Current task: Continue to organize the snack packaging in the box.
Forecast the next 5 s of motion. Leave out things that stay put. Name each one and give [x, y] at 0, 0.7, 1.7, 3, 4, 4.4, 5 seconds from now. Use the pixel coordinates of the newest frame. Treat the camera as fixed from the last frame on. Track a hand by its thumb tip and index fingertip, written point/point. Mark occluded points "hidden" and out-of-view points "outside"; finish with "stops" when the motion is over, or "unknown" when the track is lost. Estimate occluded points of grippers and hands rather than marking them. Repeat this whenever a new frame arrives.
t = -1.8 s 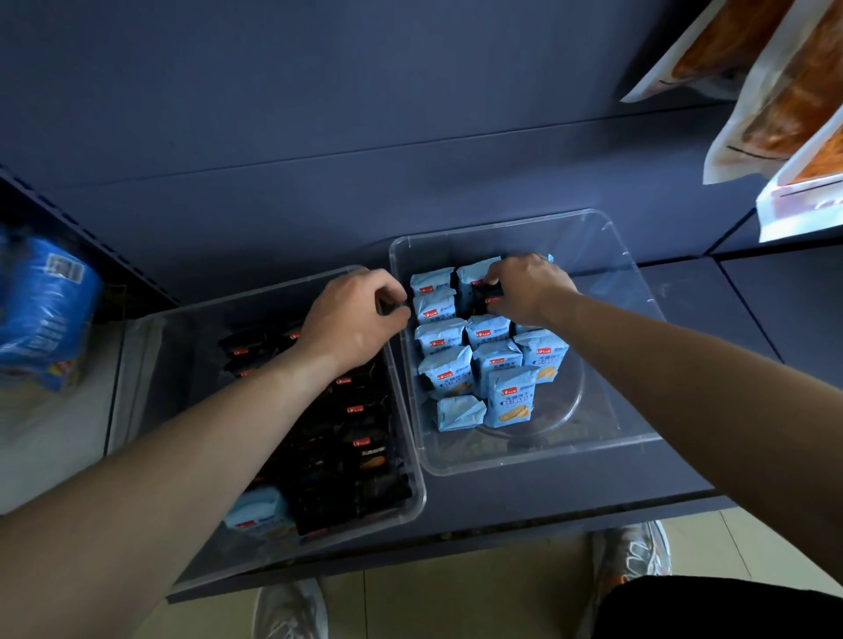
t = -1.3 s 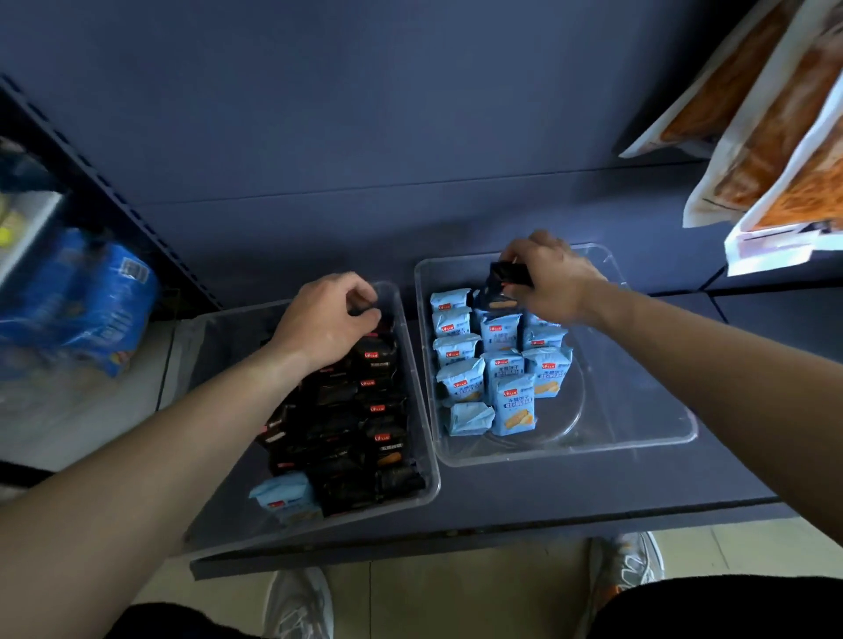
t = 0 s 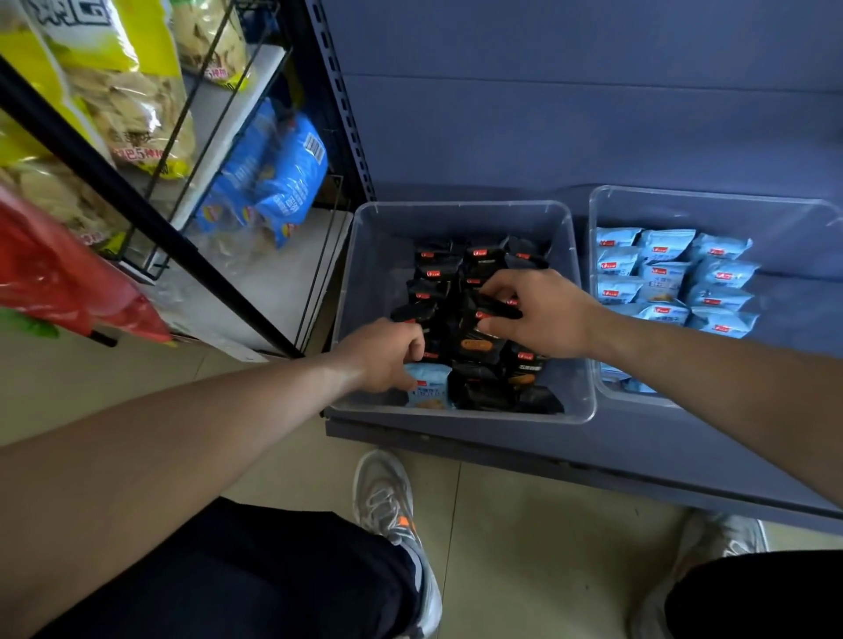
black snack packet: [482, 331] [417, 355] [431, 391] stops
light blue snack packet: [428, 385] [346, 305] [601, 247] [734, 293] [736, 303] [753, 296] [753, 296]
left hand: [420, 385]/[417, 360] [337, 302]/[337, 282] [526, 257]/[525, 219] [637, 260]/[641, 243] [627, 244]/[634, 238] [627, 251]/[633, 245] [631, 258]/[634, 249]
right hand: [479, 323]/[479, 293] [414, 352]/[418, 324] [587, 252]/[589, 214] [696, 308]/[693, 286] [653, 299]/[653, 262] [653, 307]/[647, 275] [674, 346]/[653, 279]

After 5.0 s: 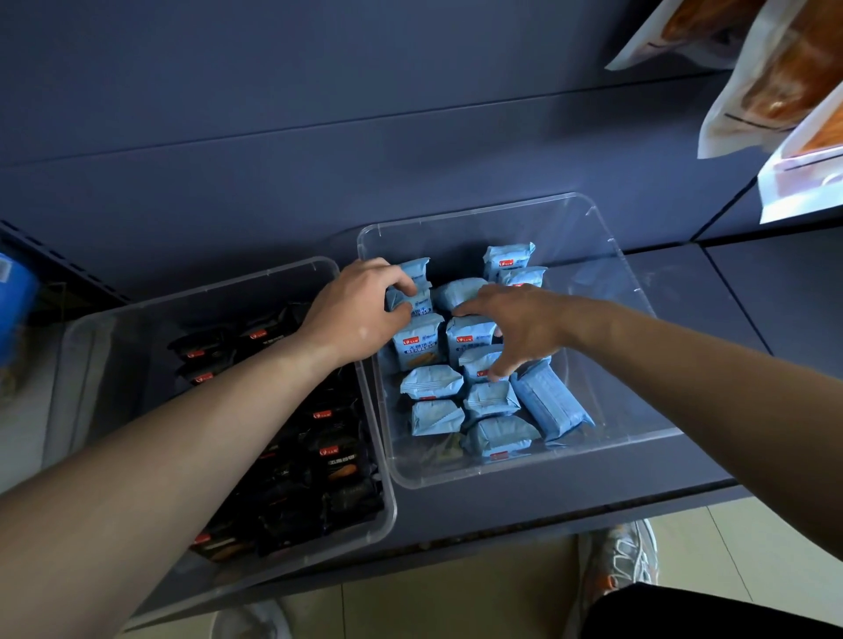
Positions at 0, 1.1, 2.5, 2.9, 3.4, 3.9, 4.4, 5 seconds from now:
light blue snack packet: [482, 364] [482, 364] [495, 352] [496, 355] [482, 327] [486, 341] [479, 315] hidden
light blue snack packet: [551, 401] [551, 401] [551, 401] [551, 401] [551, 401] [551, 401] [558, 403] [553, 364]
light blue snack packet: [491, 399] [491, 399] [491, 399] [491, 399] [491, 399] [491, 399] [496, 393] [485, 383]
light blue snack packet: [522, 278] [520, 295] [518, 284] [517, 283] [515, 281] [524, 285] stops
left hand: [411, 302]/[413, 290] [447, 305]/[453, 284] [477, 351]/[479, 306] [476, 352]/[479, 317] [476, 327]/[479, 296] [503, 332]/[496, 315] [507, 398]/[498, 358] [475, 371]/[497, 350]
right hand: [487, 379]/[454, 308] [507, 308]/[510, 269] [528, 321]/[523, 294] [531, 321]/[522, 295] [532, 314]/[524, 288] [550, 312]/[550, 295] [543, 411]/[526, 357] [534, 344]/[543, 312]

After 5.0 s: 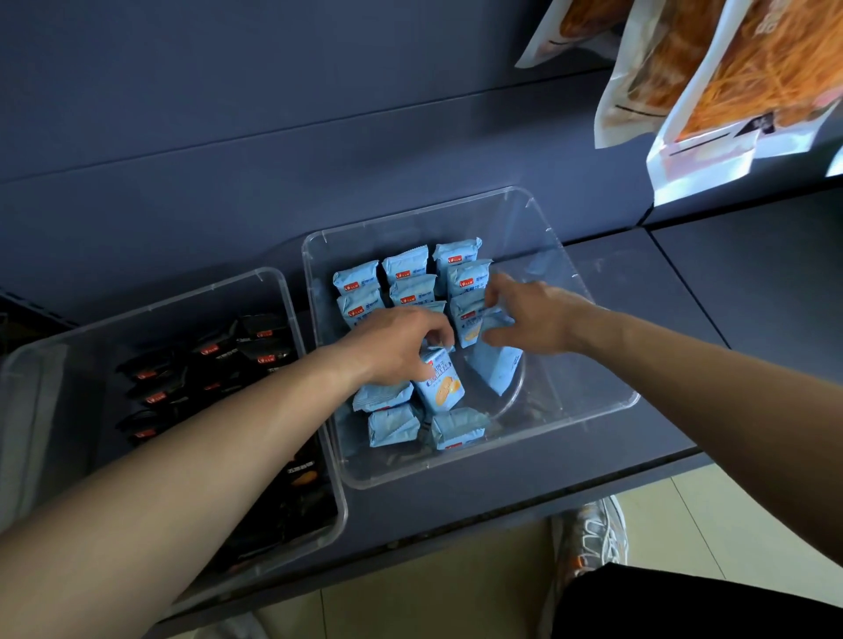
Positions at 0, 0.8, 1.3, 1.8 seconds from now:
left hand: [428, 368]/[449, 346] [430, 362]/[448, 343] [437, 361]/[442, 336] [478, 363]/[467, 325]
right hand: [483, 337]/[491, 306] [472, 341]/[516, 340] [450, 327]/[509, 335] [477, 311]/[519, 335]

